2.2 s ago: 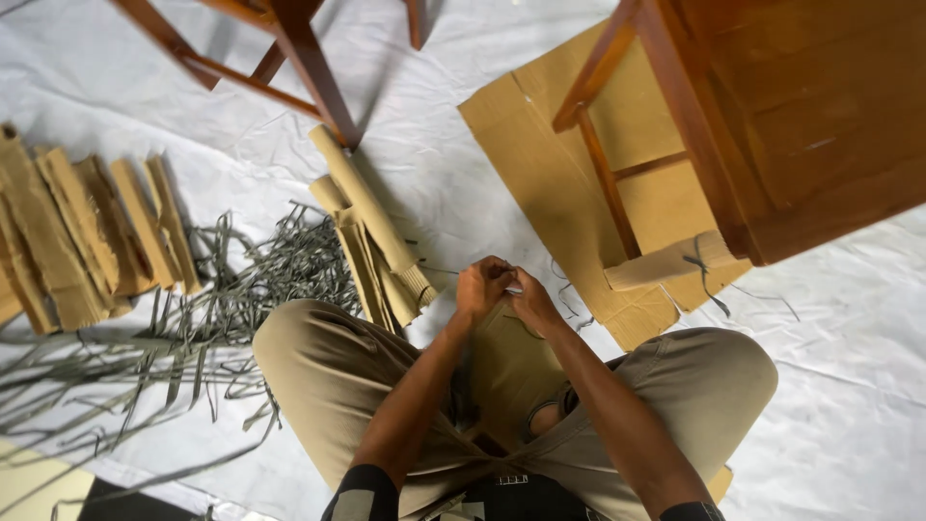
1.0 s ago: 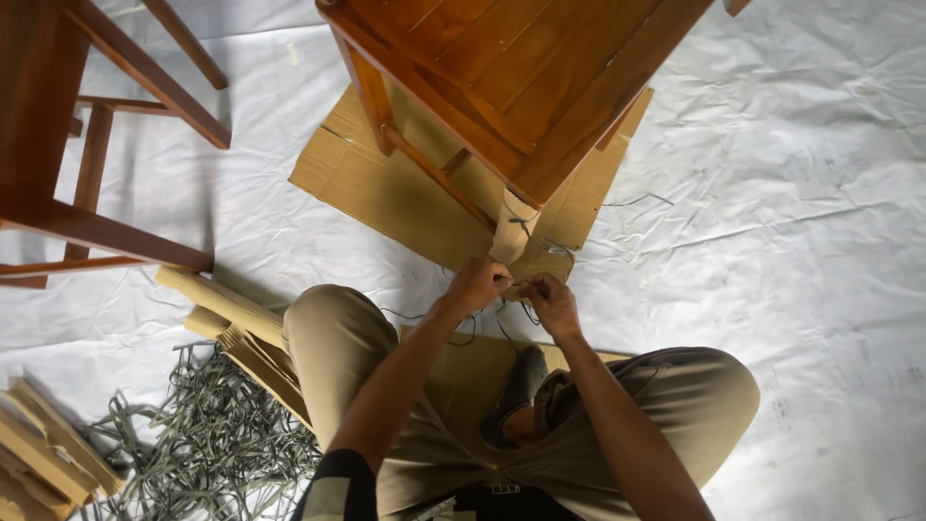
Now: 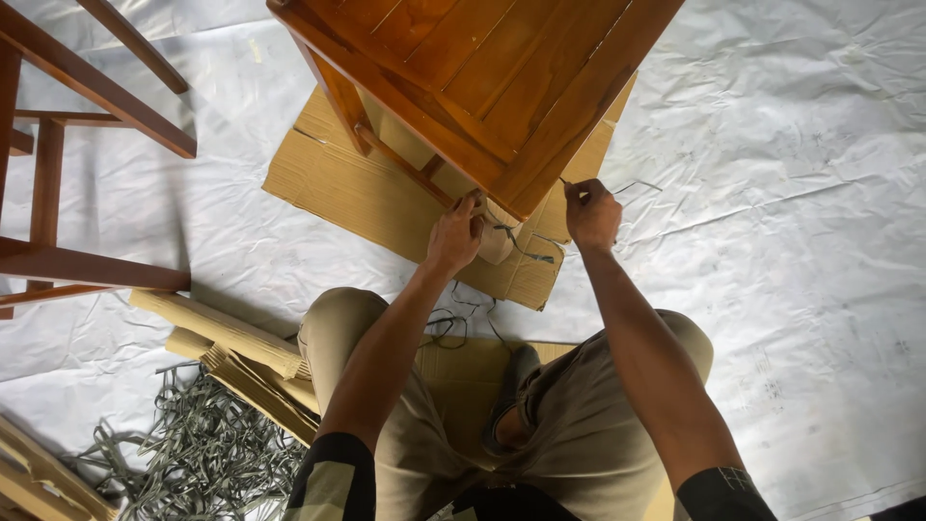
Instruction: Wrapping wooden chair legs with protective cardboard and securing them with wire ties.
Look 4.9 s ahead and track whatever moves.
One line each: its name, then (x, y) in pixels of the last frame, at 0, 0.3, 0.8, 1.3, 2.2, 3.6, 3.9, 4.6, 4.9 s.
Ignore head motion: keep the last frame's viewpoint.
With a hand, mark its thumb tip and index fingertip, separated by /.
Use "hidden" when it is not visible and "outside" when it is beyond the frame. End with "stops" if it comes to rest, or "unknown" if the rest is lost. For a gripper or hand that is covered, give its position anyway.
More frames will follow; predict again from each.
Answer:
gray tie strip: (524, 232) (502, 226) (487, 212) (502, 222) (498, 249) stops
left hand: (475, 220)/(480, 195) (472, 222)/(477, 215) (473, 219)/(478, 216) (466, 232)/(468, 231) (497, 259)/(496, 266) (507, 267)/(506, 262) stops
right hand: (569, 187)/(573, 192) (530, 191)/(529, 195) (530, 205)/(532, 216) (535, 224)/(535, 227) (511, 253)/(510, 254) (499, 252)/(503, 254) (498, 252)/(501, 255) (507, 262)/(502, 256) (517, 266)/(503, 253)

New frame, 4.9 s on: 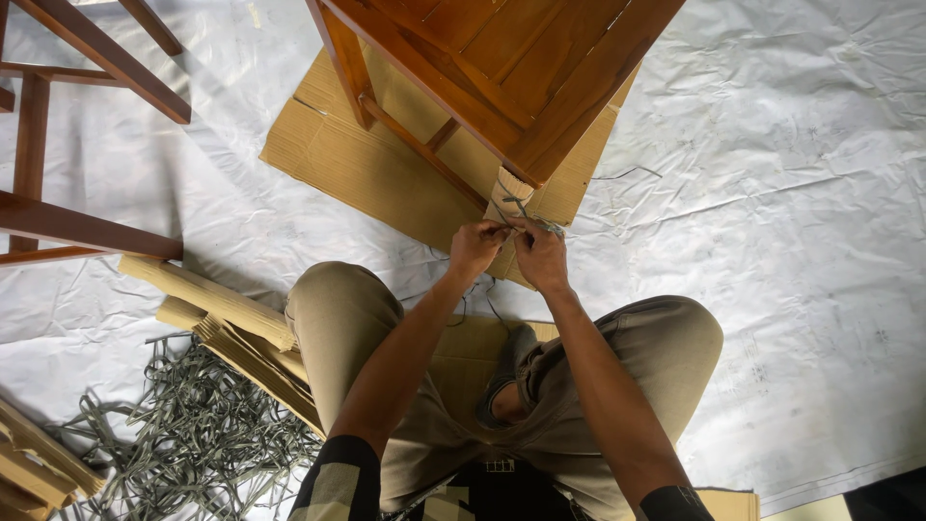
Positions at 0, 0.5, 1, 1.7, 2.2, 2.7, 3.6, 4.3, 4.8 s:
left hand: (505, 236)/(507, 232) (500, 225)/(497, 228) (498, 226)/(497, 219) (503, 225)/(504, 223) (497, 240)/(499, 231) (489, 236)/(487, 238) (493, 239)/(494, 234) (507, 247)/(510, 236) (502, 249)/(501, 237)
right hand: (522, 237)/(508, 224) (511, 231)/(508, 230) (508, 227)/(511, 228) (511, 230)/(510, 227) (513, 239)/(506, 235) (531, 226)/(532, 223) (528, 244)/(529, 242) (518, 232)/(520, 235) (511, 236)/(508, 232)

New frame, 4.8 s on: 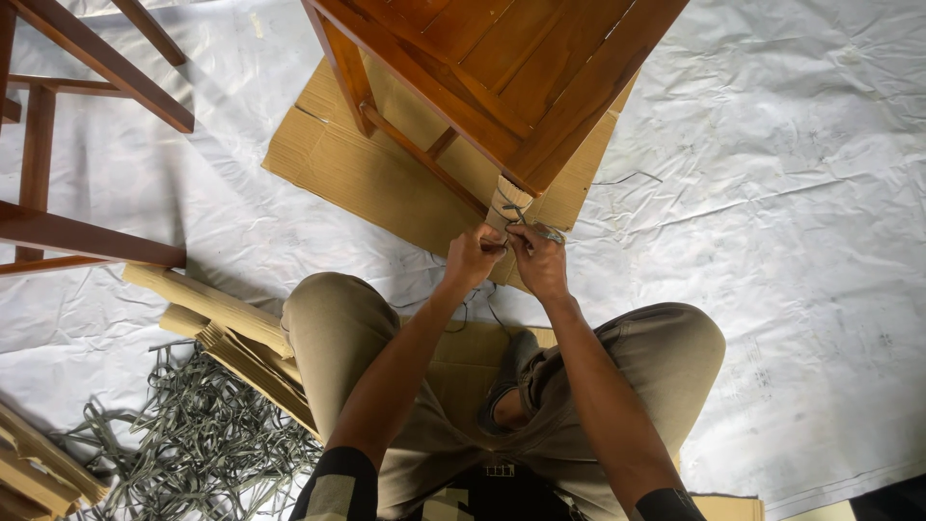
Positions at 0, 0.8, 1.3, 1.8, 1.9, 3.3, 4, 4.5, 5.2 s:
left hand: (502, 249)/(501, 237) (502, 230)/(502, 231) (507, 234)/(507, 232) (504, 241)/(505, 227) (501, 238)/(505, 227) (500, 230)/(498, 229) (511, 229)/(496, 224) (516, 226)/(495, 223) (518, 226)/(493, 222)
right hand: (511, 236)/(507, 232) (510, 231)/(508, 228) (514, 232)/(514, 228) (510, 236)/(507, 230) (511, 237)/(508, 231) (532, 222)/(535, 226) (535, 235)/(534, 235) (530, 215)/(535, 213) (527, 214)/(533, 208)

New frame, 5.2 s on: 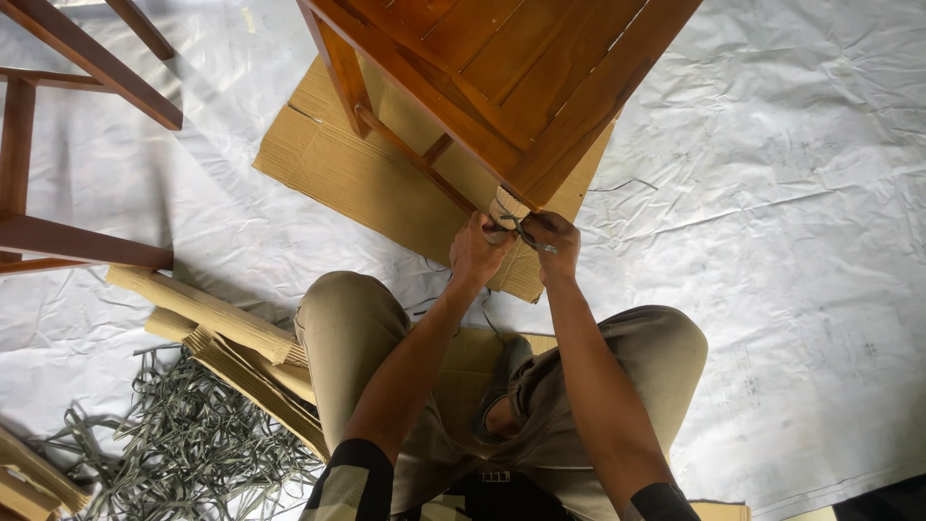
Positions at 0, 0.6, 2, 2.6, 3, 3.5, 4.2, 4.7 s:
gray tie strip: (517, 227) (517, 226) (517, 225) (517, 226) (514, 229) (515, 232) (495, 226) (495, 226)
left hand: (517, 234)/(491, 230) (516, 234)/(492, 232) (516, 233)/(493, 231) (514, 234)/(493, 231) (511, 236)/(492, 232) (503, 244)/(489, 230) (452, 263)/(450, 258) (382, 287)/(385, 282)
right hand: (525, 222)/(531, 215) (531, 220)/(540, 215) (530, 220)/(531, 218) (529, 221)/(530, 222) (519, 228)/(522, 219) (532, 228)/(529, 220) (502, 263)/(497, 257) (451, 300)/(447, 295)

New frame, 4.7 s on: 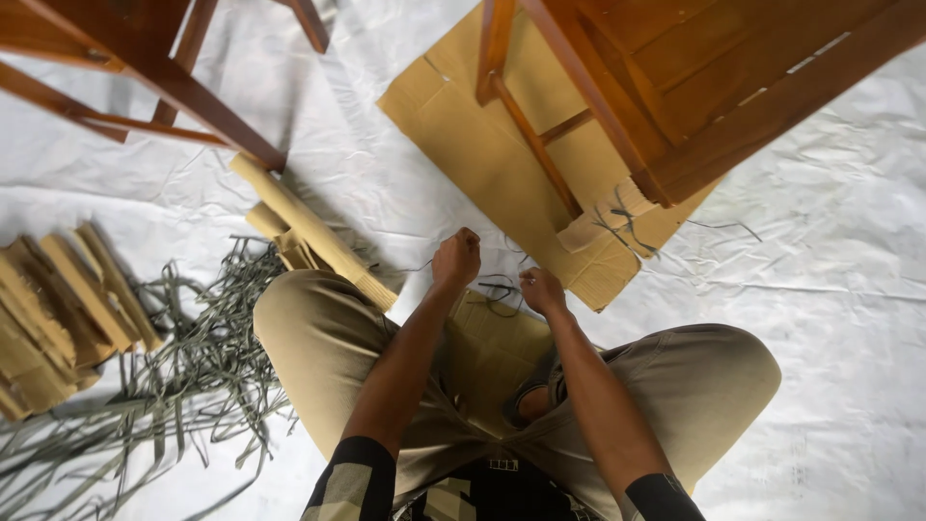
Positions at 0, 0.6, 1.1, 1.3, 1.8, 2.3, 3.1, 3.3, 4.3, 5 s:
gray tie strip: (498, 291) (434, 266) (444, 260) (454, 248) (452, 253) (497, 249) (580, 266) (605, 259) (594, 226) (593, 251)
left hand: (472, 247)/(476, 244) (405, 270)/(407, 265) (428, 269)/(429, 262) (454, 265)/(452, 251) (438, 230)/(438, 230) (490, 236)/(487, 234) (524, 225)/(531, 233) (532, 219)/(542, 225) (576, 217)/(575, 213) (573, 251)/(569, 250)
right hand: (524, 283)/(520, 279) (496, 295)/(496, 283) (471, 267)/(469, 260) (478, 263)/(481, 253) (518, 276)/(513, 270) (507, 262)/(512, 239) (615, 287)/(614, 290) (671, 279)/(674, 285) (627, 233)/(631, 240) (604, 260)/(597, 263)

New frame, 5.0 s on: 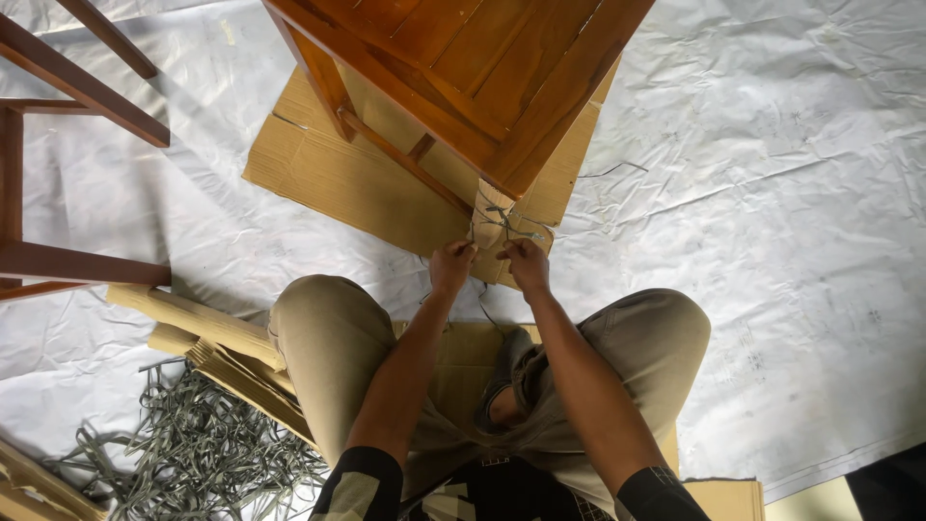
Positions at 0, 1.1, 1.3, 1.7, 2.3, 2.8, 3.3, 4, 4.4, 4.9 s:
gray tie strip: (488, 246) (497, 265) (498, 260) (493, 267) (489, 257) (490, 252) (487, 247) (487, 249) (486, 247) (493, 242)
left hand: (476, 249)/(474, 248) (500, 253)/(496, 257) (499, 258)/(494, 260) (500, 260)/(487, 269) (493, 265)/(487, 250) (488, 262)/(490, 262) (479, 241)/(481, 260) (483, 241)/(486, 243) (484, 256)/(486, 247) (481, 246)/(481, 250)
right hand: (508, 246)/(504, 250) (510, 278)/(507, 268) (509, 256)/(507, 249) (496, 248)/(496, 243) (497, 248)/(498, 245) (496, 253)/(489, 251) (494, 251)/(489, 252) (495, 248)/(494, 258) (492, 246)/(491, 251) (503, 242)/(504, 240)

